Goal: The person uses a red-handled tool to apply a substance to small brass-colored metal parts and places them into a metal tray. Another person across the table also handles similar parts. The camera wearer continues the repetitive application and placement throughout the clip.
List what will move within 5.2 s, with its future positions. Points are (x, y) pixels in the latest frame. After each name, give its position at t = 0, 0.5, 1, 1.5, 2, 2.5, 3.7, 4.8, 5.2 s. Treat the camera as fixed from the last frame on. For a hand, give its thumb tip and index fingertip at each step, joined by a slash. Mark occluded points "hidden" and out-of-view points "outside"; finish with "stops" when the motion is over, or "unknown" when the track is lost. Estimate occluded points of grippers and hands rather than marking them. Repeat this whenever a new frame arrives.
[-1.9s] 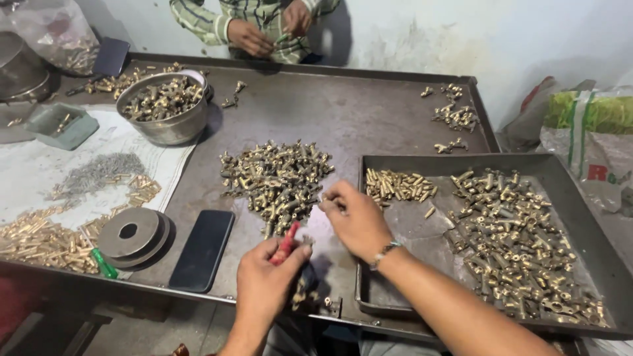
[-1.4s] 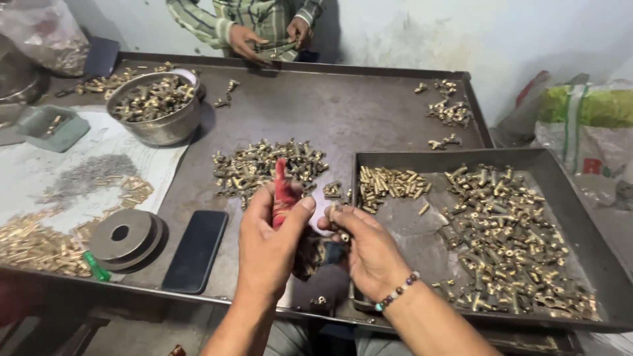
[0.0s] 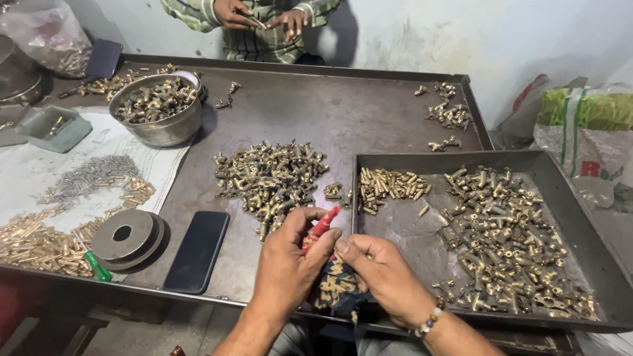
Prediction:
red applicator tube: (319, 226) (331, 244) (323, 243) (319, 241) (259, 168) (309, 252) (329, 245) (322, 225) (299, 219)
dark blue patterned rag: (338, 287) (348, 309) (347, 301) (344, 299) (278, 221) (296, 298) (335, 302) (336, 296) (328, 287)
small brass pin: hidden (370, 209) (355, 223) hidden hidden hidden hidden hidden hidden
small brass pin: (423, 211) (423, 211) (423, 211) (423, 211) (423, 211) (432, 209) (373, 216) (343, 257) (360, 237)
brass valve fitting: hidden (359, 234) (346, 237) (341, 238) hidden hidden hidden hidden hidden
left hand: (332, 231)/(322, 217) (356, 255)/(339, 240) (341, 249)/(333, 240) (336, 248)/(329, 237) (264, 177)/(258, 171) (315, 272)/(313, 256) (342, 255)/(334, 247) (339, 231)/(330, 238) (319, 228)/(311, 234)
right hand: (341, 248)/(341, 269) (383, 212)/(362, 219) (364, 229)/(360, 219) (352, 249)/(339, 212) (446, 205)/(449, 184) (440, 216)/(431, 205) (379, 221)/(368, 218) (340, 262)/(340, 256) (367, 236)/(357, 243)

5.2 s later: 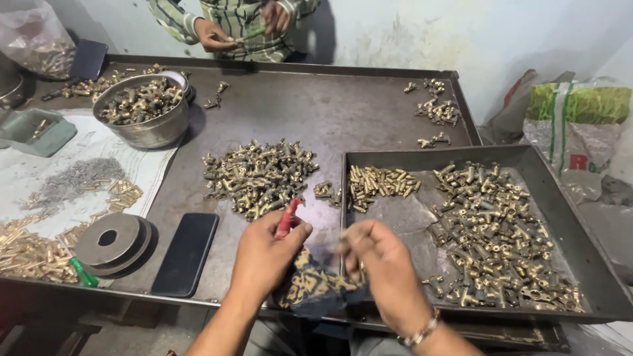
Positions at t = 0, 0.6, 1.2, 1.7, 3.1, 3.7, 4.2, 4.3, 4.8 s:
red applicator tube: (287, 220) (317, 241) (309, 242) (260, 185) (291, 235) (309, 241) (309, 229) (269, 206) (296, 250)
dark blue patterned rag: (316, 287) (340, 298) (337, 301) (288, 236) (310, 286) (319, 302) (314, 304) (284, 284) (295, 313)
small brass pin: (344, 235) (352, 215) (337, 232) hidden hidden hidden hidden hidden hidden
small brass pin: hidden hidden hidden hidden hidden (332, 237) (334, 233) (345, 224) (323, 250)
brass valve fitting: hidden (344, 233) (331, 237) hidden hidden hidden hidden hidden hidden
brass valve fitting: hidden hidden hidden hidden (315, 243) (323, 243) (326, 234) (318, 250) (318, 250)
left hand: (307, 227)/(300, 234) (340, 249)/(331, 233) (331, 248)/(326, 238) (273, 192)/(261, 186) (309, 244)/(301, 240) (327, 253)/(330, 236) (325, 248)/(326, 234) (282, 219)/(282, 214) (314, 265)/(312, 258)
right hand: (355, 235)/(345, 242) (361, 222)/(357, 213) (346, 237)/(342, 224) (362, 222)/(361, 202) (347, 237)/(345, 222) (342, 236)/(335, 233) (338, 241)/(333, 229) (345, 233)/(344, 223) (328, 254)/(324, 249)

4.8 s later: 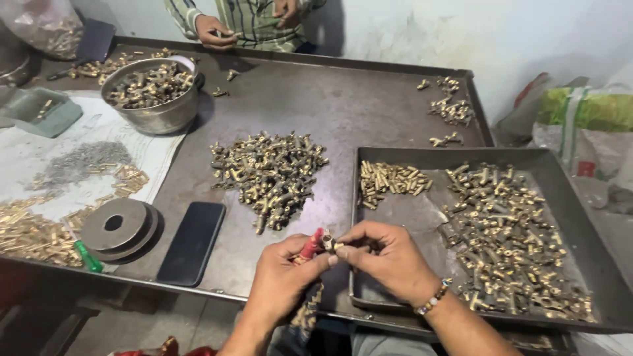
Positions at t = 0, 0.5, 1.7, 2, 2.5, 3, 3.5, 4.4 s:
red applicator tube: (311, 245) (294, 238) (294, 268) (276, 209) (325, 222) (306, 241) (316, 254) (314, 259)
dark blue patterned rag: (308, 309) (300, 302) (301, 306) (310, 228) (335, 269) (309, 286) (319, 294) (335, 294)
small brass pin: hidden hidden (396, 219) (368, 211) (349, 228) (359, 222) (345, 249) hidden
brass valve fitting: (327, 242) (307, 236) (330, 268) (330, 268) (330, 268) (330, 268) (334, 249) (330, 257)
left hand: (329, 261)/(326, 254) (306, 248)/(298, 241) (297, 285)/(284, 278) (300, 215)/(289, 223) (343, 227)/(331, 238) (317, 253)/(306, 245) (335, 266)/(328, 250) (331, 270)/(325, 263)
right hand: (344, 251)/(340, 245) (388, 203)/(391, 193) (399, 223)/(396, 214) (378, 216)/(378, 212) (358, 235)/(352, 231) (367, 225)/(361, 218) (353, 254)/(355, 246) (340, 257)/(339, 248)

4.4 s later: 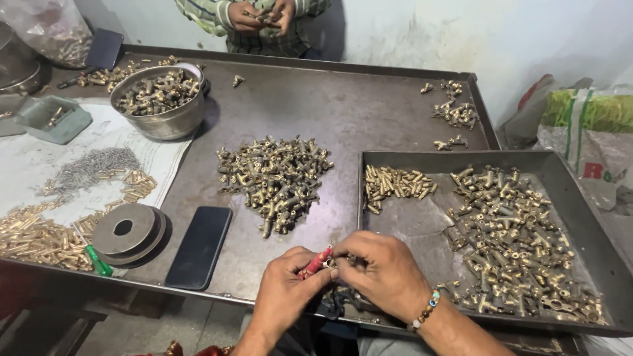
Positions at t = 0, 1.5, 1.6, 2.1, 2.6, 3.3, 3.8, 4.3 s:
red applicator tube: (315, 264) (258, 181) (261, 190) (338, 205) (333, 210) (312, 240) (300, 234) (284, 216)
dark blue patterned rag: (336, 299) (284, 224) (291, 226) (347, 241) (352, 243) (320, 288) (323, 285) (312, 262)
small brass pin: hidden hidden hidden (353, 211) (351, 211) (350, 216) (340, 228) hidden
left hand: (332, 275)/(326, 268) (280, 186)/(267, 192) (280, 198)/(275, 194) (345, 212)/(339, 202) (348, 212)/(338, 206) (327, 252)/(317, 246) (323, 240)/(320, 233) (309, 223)/(306, 220)
right hand: (341, 261)/(340, 252) (376, 218)/(380, 211) (376, 222)/(380, 210) (362, 214)/(357, 212) (358, 210)/(352, 225) (357, 217)/(353, 208) (348, 229)/(349, 222) (358, 208)/(358, 193)

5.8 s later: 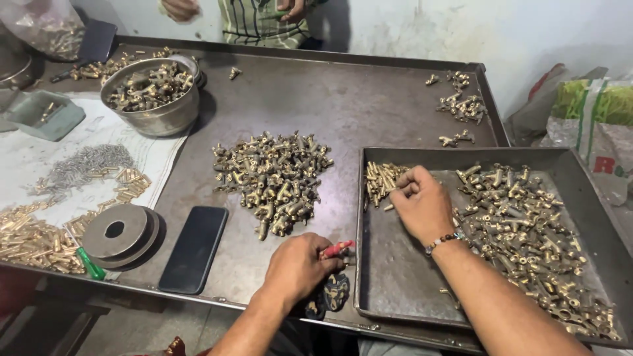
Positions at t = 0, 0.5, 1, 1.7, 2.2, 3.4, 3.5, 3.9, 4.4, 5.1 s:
red applicator tube: (333, 250) (294, 210) (334, 204) (323, 204) (311, 230) (300, 242) (302, 244) (298, 242) (290, 241) (252, 141)
dark blue patterned rag: (327, 295) (315, 268) (347, 243) (345, 242) (304, 276) (320, 286) (321, 287) (319, 287) (320, 281) (264, 182)
small brass pin: (390, 207) (358, 194) (354, 209) (348, 210) (358, 191) (336, 233) (336, 234) (334, 231) hidden hidden
brass valve fitting: (347, 257) hidden hidden hidden hidden (328, 238) (330, 239) (328, 235) (311, 229) hidden
left hand: (341, 264)/(329, 256) (321, 225)/(312, 233) (342, 213)/(332, 212) (345, 213)/(343, 210) (321, 235)/(316, 223) (323, 251)/(318, 244) (324, 253)/(318, 245) (322, 251)/(318, 243) (313, 243)/(310, 234) (264, 148)/(246, 150)
right hand: (395, 192)/(401, 188) (368, 198)/(362, 191) (362, 202)/(362, 216) (358, 212)/(351, 209) (367, 194)/(363, 189) (344, 232)/(342, 228) (343, 234)/(339, 228) (341, 230)/(340, 226) (348, 220)/(344, 204) (360, 206)/(358, 193)

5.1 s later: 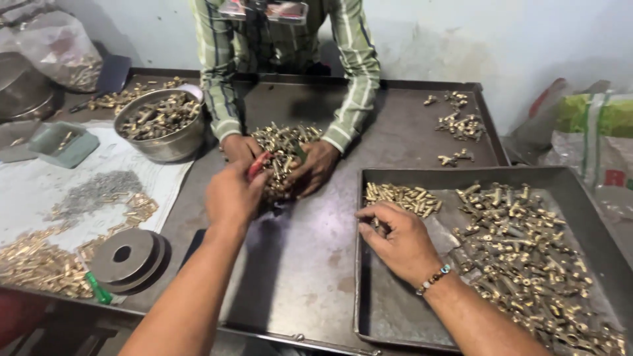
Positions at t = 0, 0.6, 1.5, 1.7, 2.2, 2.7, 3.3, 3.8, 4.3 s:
red applicator tube: (257, 166) (278, 223) (317, 281) (318, 290) (310, 287) (303, 292) (306, 294) (306, 288) (345, 276)
left hand: (269, 173)/(252, 175) (278, 235)/(273, 224) (321, 290)/(312, 282) (324, 299)/(313, 297) (314, 295)/(305, 293) (309, 305)/(302, 292) (309, 302)/(301, 294) (315, 296)/(301, 292) (365, 283)/(347, 287)
right hand: (362, 228)/(360, 215) (362, 234)/(361, 223) (415, 308)/(418, 292) (405, 315)/(412, 307) (494, 252)/(487, 232) (479, 245)/(480, 226) (482, 247)/(478, 234) (450, 243)/(456, 237) (409, 235)/(406, 224)

